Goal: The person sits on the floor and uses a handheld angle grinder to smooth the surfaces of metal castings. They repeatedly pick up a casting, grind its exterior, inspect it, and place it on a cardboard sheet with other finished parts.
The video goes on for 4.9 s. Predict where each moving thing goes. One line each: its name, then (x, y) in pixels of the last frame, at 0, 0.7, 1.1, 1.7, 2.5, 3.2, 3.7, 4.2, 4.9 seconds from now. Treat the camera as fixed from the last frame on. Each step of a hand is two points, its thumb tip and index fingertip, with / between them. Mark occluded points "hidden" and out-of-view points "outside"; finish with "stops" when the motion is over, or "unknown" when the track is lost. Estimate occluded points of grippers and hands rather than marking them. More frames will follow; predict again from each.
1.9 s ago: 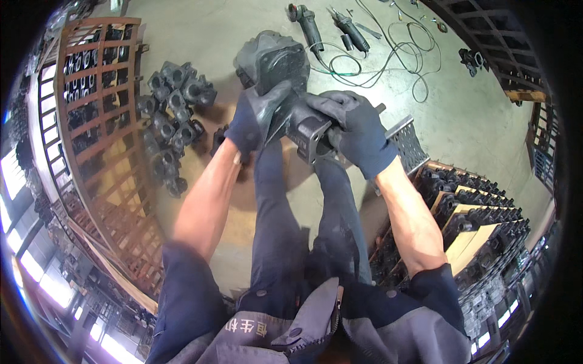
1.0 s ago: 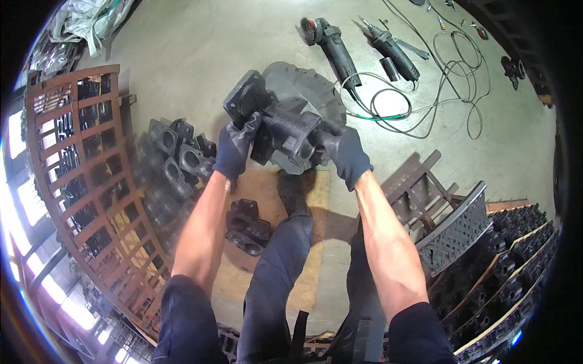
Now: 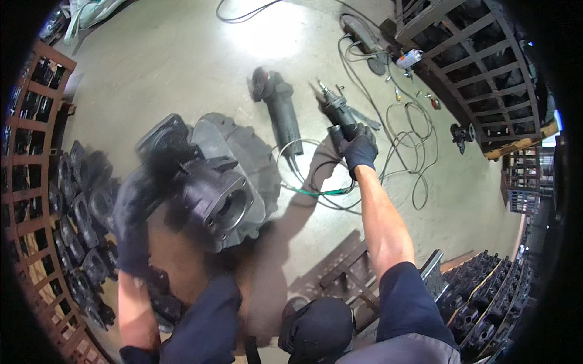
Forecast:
straight die grinder: (341, 114) (334, 133) (368, 164) (329, 253) (323, 268) (315, 287) (291, 283) (288, 280) (283, 286)
left hand: (145, 190)/(147, 169) (290, 298)/(289, 280) (355, 254)/(338, 228) (375, 290)/(369, 272) (369, 309)/(369, 297) (370, 317)/(374, 297) (359, 309)/(374, 292) (355, 303)/(375, 293) (353, 309)/(371, 297)
right hand: (339, 133)/(359, 126) (334, 143)/(341, 143) (374, 163)/(372, 164) (368, 211)/(322, 206) (363, 233)/(323, 235) (328, 273)/(313, 258) (300, 271)/(296, 250) (295, 256)/(295, 251) (289, 254)/(294, 253)

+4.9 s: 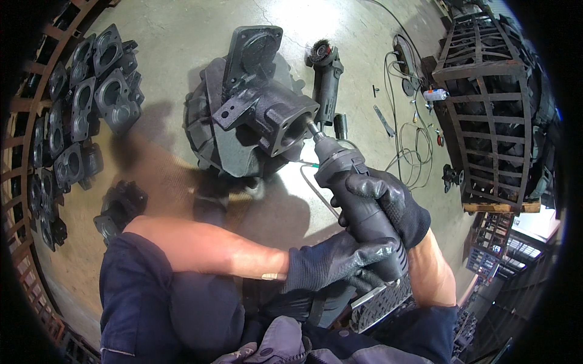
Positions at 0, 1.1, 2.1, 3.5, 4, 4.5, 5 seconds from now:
straight die grinder: (357, 200) (363, 192) (369, 193) (361, 194) (359, 206) (383, 189) (366, 137)
left hand: (389, 248)/(388, 252) (401, 221)/(410, 253) (401, 222)/(412, 252) (393, 234)/(398, 249) (388, 255)/(388, 265) (376, 244)/(370, 237) (236, 66)/(220, 53)
right hand: (356, 179)/(339, 190) (353, 197)/(348, 193) (361, 204)/(347, 191) (346, 195)/(345, 186) (359, 213)/(352, 191) (395, 180)/(376, 173) (362, 133)/(371, 126)

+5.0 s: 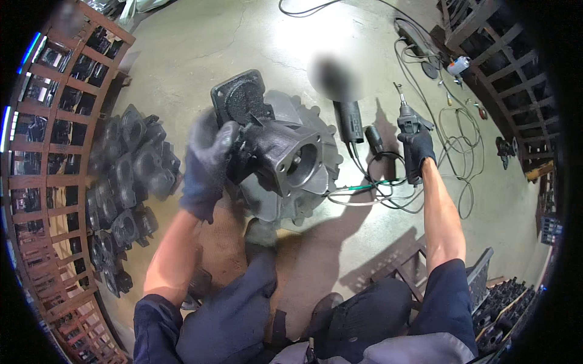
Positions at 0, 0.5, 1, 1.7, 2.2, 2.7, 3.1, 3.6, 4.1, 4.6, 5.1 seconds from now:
dark metal casting with square flange: (271, 144) (290, 136) (364, 333) hidden hidden hidden hidden hidden hidden hidden hidden
left hand: (236, 122)/(225, 112) (262, 112)/(270, 122) (342, 318)/(353, 248) unknown
right hand: (406, 138)/(414, 128) (404, 136)/(413, 131) (459, 284)/(433, 250) unknown

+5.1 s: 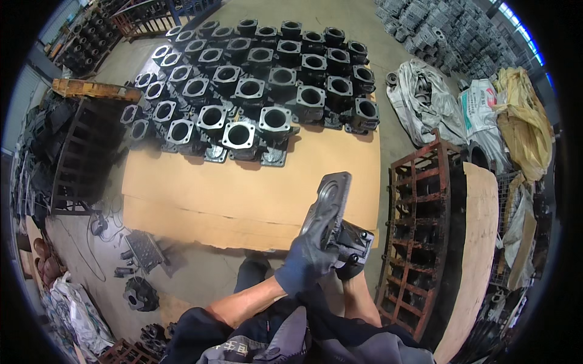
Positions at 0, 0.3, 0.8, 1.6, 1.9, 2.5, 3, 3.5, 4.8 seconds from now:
dark metal casting with square flange: (337, 227) (338, 209) (329, 164) (307, 151) (305, 151) (308, 152) hidden hidden hidden
left hand: (330, 248)/(332, 208) (323, 216)/(321, 187) (311, 176)/(312, 177) (307, 161)/(305, 157) (304, 161)/(303, 156) (260, 194)/(254, 182) (261, 344)/(263, 346) (237, 357)/(241, 356) (160, 332)/(165, 335)
right hand: (326, 236)/(328, 223) (344, 222)/(339, 207) (345, 172)/(345, 174) (314, 153)/(321, 153) (311, 150)/(319, 152) (322, 159)/(328, 159) (297, 226)/(299, 225) (203, 266)/(206, 262) (112, 265)/(113, 260)

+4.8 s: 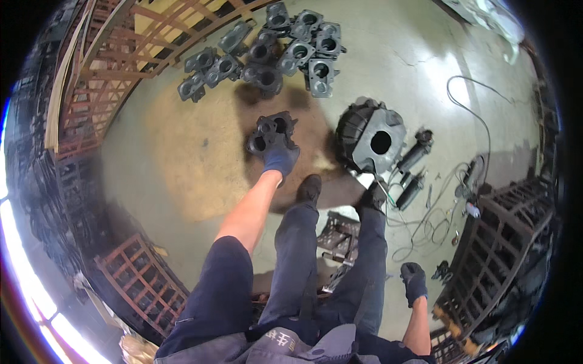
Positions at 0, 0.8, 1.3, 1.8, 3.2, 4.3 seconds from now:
dark metal casting with round side port: (280, 126) (292, 125) (343, 135) (395, 157) (384, 144) (384, 144)
angle grinder with wire brush: (415, 153) (415, 153) (415, 153) (415, 153) (450, 179) (442, 165)
left hand: (296, 148)/(286, 136) (292, 122)/(285, 120) (334, 136)/(335, 115) (385, 151)/(393, 136) (429, 206)/(427, 178) (445, 200)/(442, 186)
right hand: (403, 266)/(404, 265) (416, 171)/(416, 171) (414, 175)/(413, 175) (411, 164)/(410, 165) (448, 186)/(446, 174) (437, 173)/(444, 164)

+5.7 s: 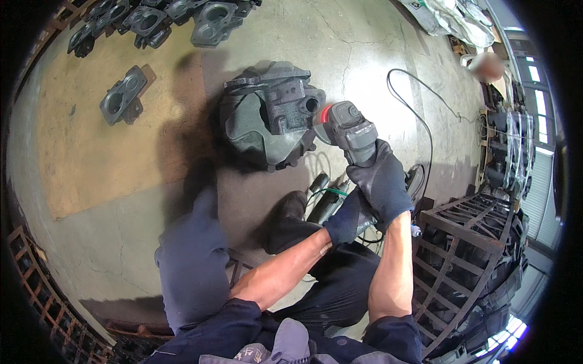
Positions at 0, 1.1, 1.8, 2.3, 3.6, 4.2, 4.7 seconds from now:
angle grinder with wire brush: (358, 146) (348, 135) (349, 133) (343, 131) (345, 130) (351, 130) (351, 134)
left hand: (379, 206)/(380, 185) (369, 197)/(369, 176) (375, 197)/(374, 175) (373, 200)/(371, 175) (374, 200)/(373, 176) stops
right hand: (354, 166)/(367, 150) (346, 157)/(363, 139) (349, 159)/(365, 141) (346, 158)/(360, 139) (347, 155)/(362, 137) (353, 156)/(370, 135) (351, 161)/(366, 140)

